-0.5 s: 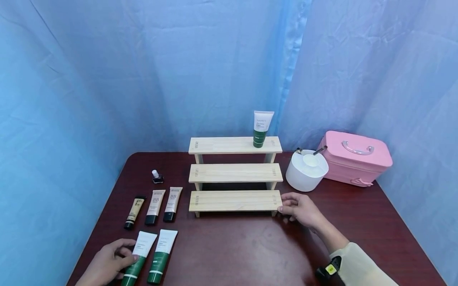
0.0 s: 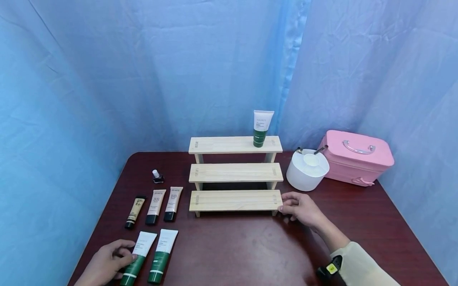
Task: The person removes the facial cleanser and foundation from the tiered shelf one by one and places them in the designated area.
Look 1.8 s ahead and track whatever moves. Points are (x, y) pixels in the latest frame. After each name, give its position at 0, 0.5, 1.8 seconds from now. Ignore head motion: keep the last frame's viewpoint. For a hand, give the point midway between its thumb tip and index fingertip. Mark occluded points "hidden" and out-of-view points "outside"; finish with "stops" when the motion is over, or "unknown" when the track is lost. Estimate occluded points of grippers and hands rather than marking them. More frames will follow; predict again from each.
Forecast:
left hand: (141, 248) (161, 210) (256, 130)

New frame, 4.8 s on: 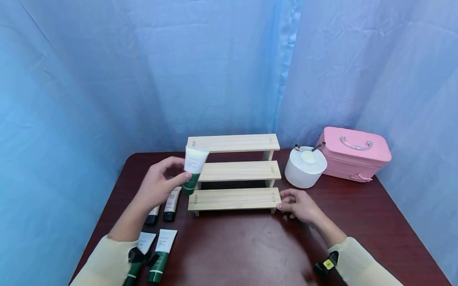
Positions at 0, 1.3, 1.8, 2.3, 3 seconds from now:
green and white facial cleanser tube: (193, 169) (117, 251) (116, 259) stops
left hand: (195, 169) (120, 242) (119, 249) stops

